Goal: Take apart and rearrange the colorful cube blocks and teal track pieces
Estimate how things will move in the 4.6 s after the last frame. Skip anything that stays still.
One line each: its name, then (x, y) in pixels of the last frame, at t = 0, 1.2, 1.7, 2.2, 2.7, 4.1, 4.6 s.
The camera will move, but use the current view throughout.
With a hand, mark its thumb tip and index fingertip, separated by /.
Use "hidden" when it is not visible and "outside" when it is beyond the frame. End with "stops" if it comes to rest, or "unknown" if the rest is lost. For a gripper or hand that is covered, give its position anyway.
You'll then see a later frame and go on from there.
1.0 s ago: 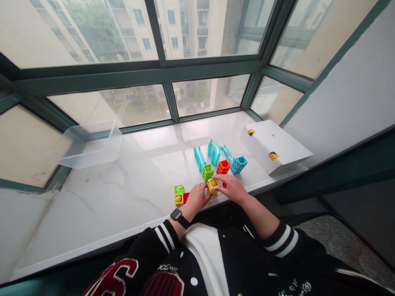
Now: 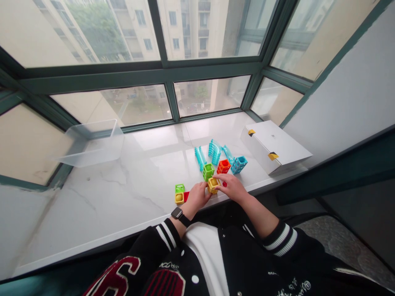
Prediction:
left hand: (211, 193)/(210, 187) (175, 196)/(175, 189) (187, 204)/(190, 189) (182, 202)/(186, 190) (179, 204)/(181, 195) (187, 199)/(180, 185) (190, 197)/(184, 185)
right hand: (215, 187)/(212, 177) (216, 186)/(214, 175) (225, 176)/(219, 171) (189, 203)/(182, 193) (188, 205)/(187, 198) (190, 195)/(186, 177) (194, 195)/(190, 175)

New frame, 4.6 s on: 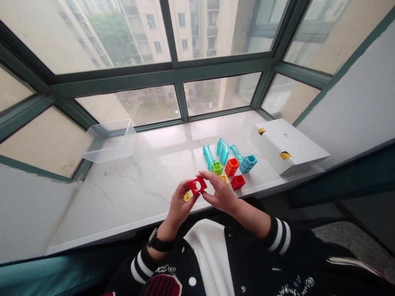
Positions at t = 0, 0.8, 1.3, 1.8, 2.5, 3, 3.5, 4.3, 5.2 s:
red cube block: (197, 186) (236, 179) (244, 177) (241, 178) (241, 179) (241, 179) (240, 178) stops
left hand: (198, 194)/(193, 182) (213, 191)/(216, 179) (196, 188)/(198, 184) (196, 189)/(198, 187) (196, 189)/(198, 187) (196, 188)/(198, 187) (196, 188)/(199, 187) (196, 188)/(199, 187) (176, 192)/(178, 184)
right hand: (203, 191)/(199, 171) (229, 186)/(233, 168) (239, 182)/(243, 171) (236, 183)/(240, 173) (235, 184)/(239, 174) (235, 184)/(239, 175) (234, 183)/(238, 174) (234, 183)/(238, 174) (235, 177)/(234, 164)

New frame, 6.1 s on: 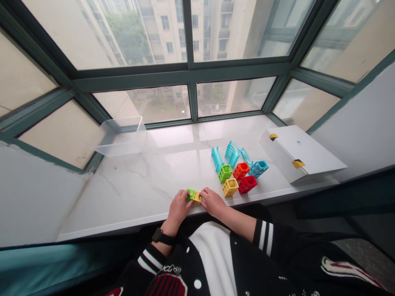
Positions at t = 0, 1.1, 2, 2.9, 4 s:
green cube block: (191, 194) (195, 192) (200, 190) (244, 163) (228, 167)
left hand: (191, 201)/(190, 198) (195, 200)/(188, 182) (201, 197)/(196, 185) (223, 175)/(221, 166) (223, 175)/(222, 167)
right hand: (200, 203)/(199, 198) (201, 184)/(195, 188) (202, 199)/(200, 181) (241, 167)/(245, 157) (225, 169)/(224, 160)

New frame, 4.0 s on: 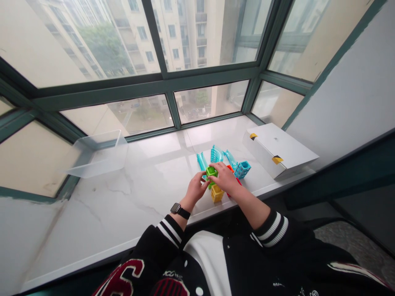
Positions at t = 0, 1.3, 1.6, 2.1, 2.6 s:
yellow cube block: hidden (188, 205) (188, 205) (177, 199) (183, 199)
left hand: (210, 181)/(208, 173) (191, 212)/(185, 200) (190, 209)/(186, 202) (175, 201)/(176, 196) (182, 206)/(180, 193)
right hand: (210, 176)/(208, 166) (210, 176)/(208, 165) (210, 176)/(208, 165) (210, 175)/(211, 160) (193, 202)/(190, 185)

